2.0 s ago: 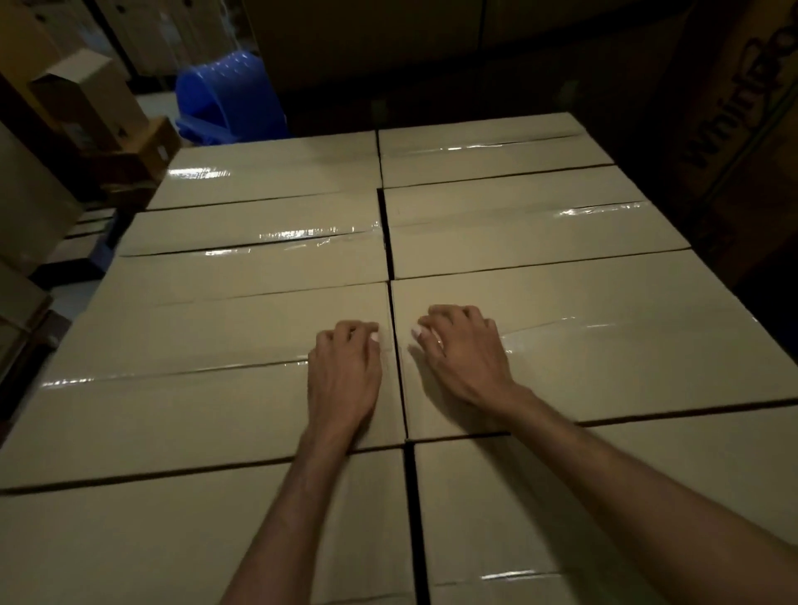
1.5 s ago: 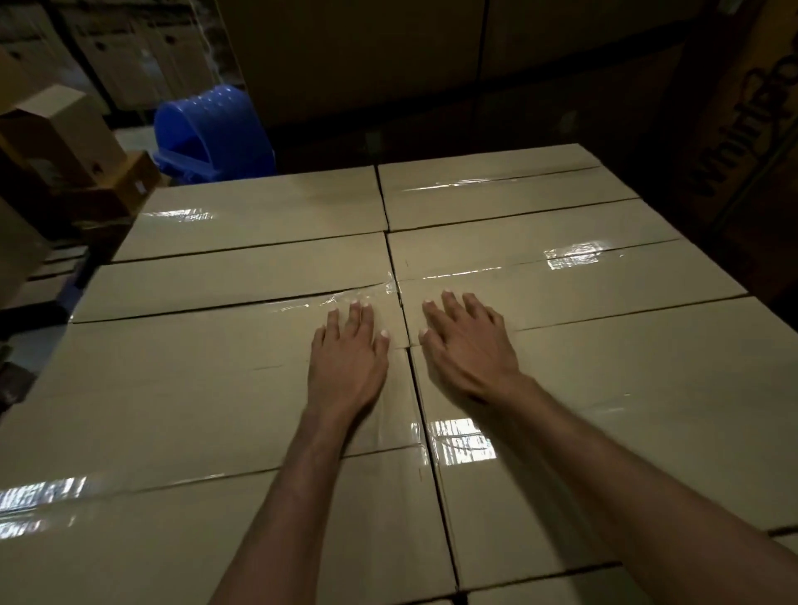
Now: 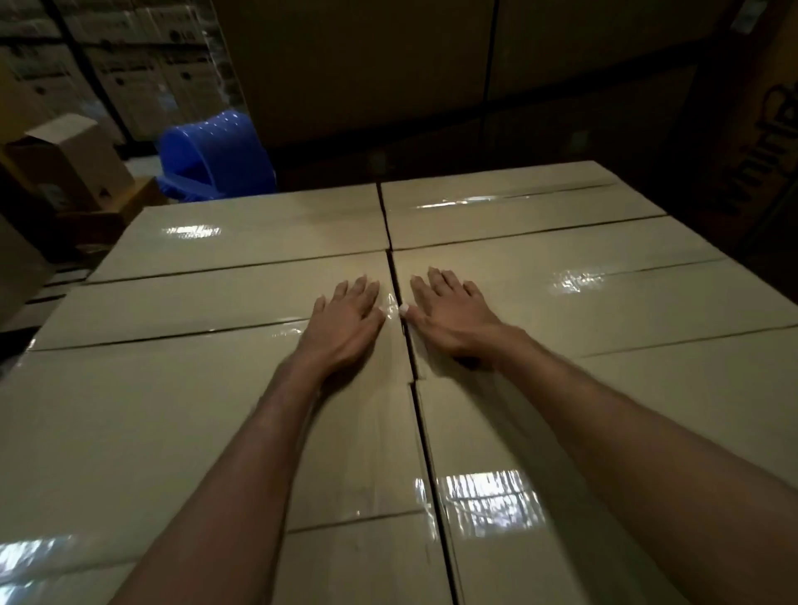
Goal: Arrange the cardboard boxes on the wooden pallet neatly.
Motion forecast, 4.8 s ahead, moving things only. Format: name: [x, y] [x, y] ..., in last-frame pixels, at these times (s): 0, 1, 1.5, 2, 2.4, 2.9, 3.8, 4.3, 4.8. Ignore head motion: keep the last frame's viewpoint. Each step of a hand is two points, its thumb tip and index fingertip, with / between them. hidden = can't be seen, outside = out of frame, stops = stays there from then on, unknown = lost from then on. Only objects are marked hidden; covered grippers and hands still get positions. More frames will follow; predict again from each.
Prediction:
left hand: [380, 311]/[375, 284] outside unknown
right hand: [407, 309]/[418, 277] outside unknown

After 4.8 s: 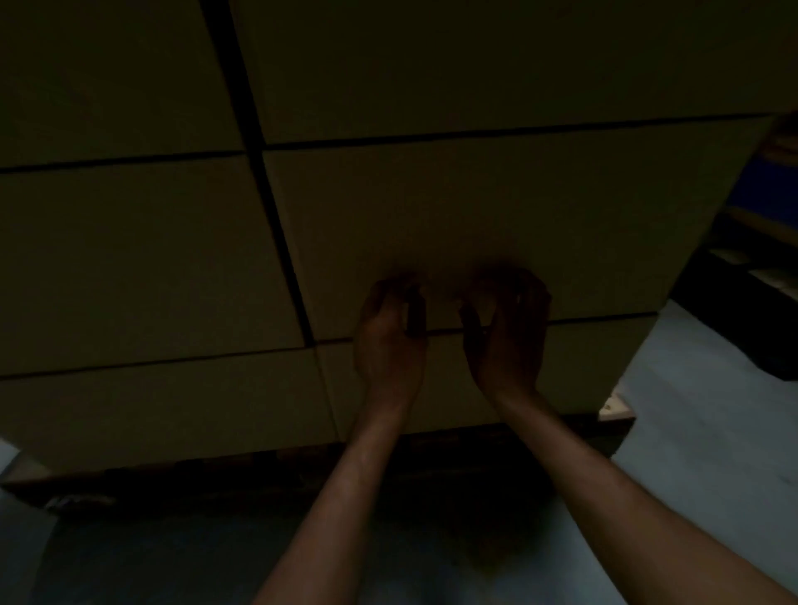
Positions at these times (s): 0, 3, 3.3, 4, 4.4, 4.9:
plain cardboard box: [499, 231] [465, 245] [494, 246] [524, 242] [498, 237] [498, 237]
right hand: [473, 303]/[494, 283] [708, 160]/outside [602, 169]/[654, 69] [381, 190]/[350, 109] [322, 32]/outside outside

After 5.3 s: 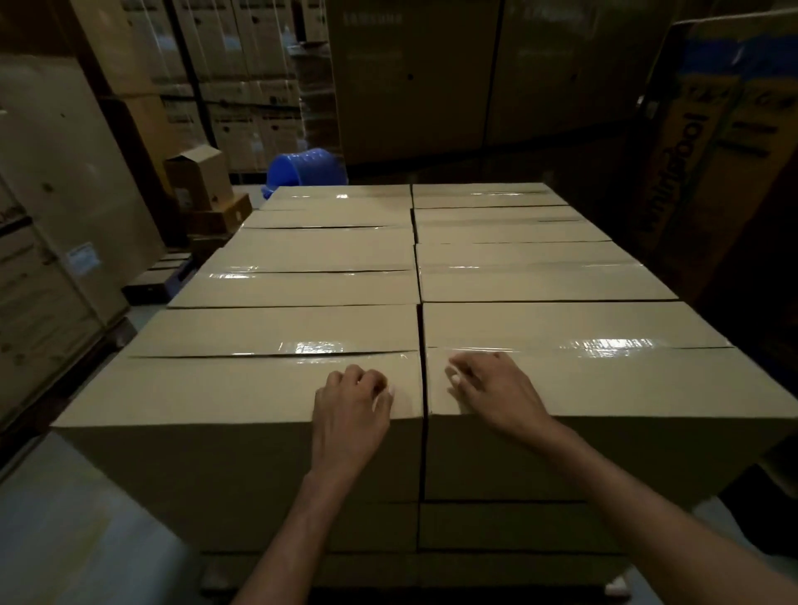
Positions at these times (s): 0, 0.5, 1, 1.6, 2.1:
left hand: [389, 388]/[381, 375] [393, 320]/[379, 295] [390, 315]/[381, 291] [385, 363]/[374, 348] [381, 394]/[377, 367]
right hand: [454, 373]/[452, 353] [442, 303]/[456, 281] [429, 306]/[443, 288] [446, 369]/[462, 342] [460, 385]/[473, 356]

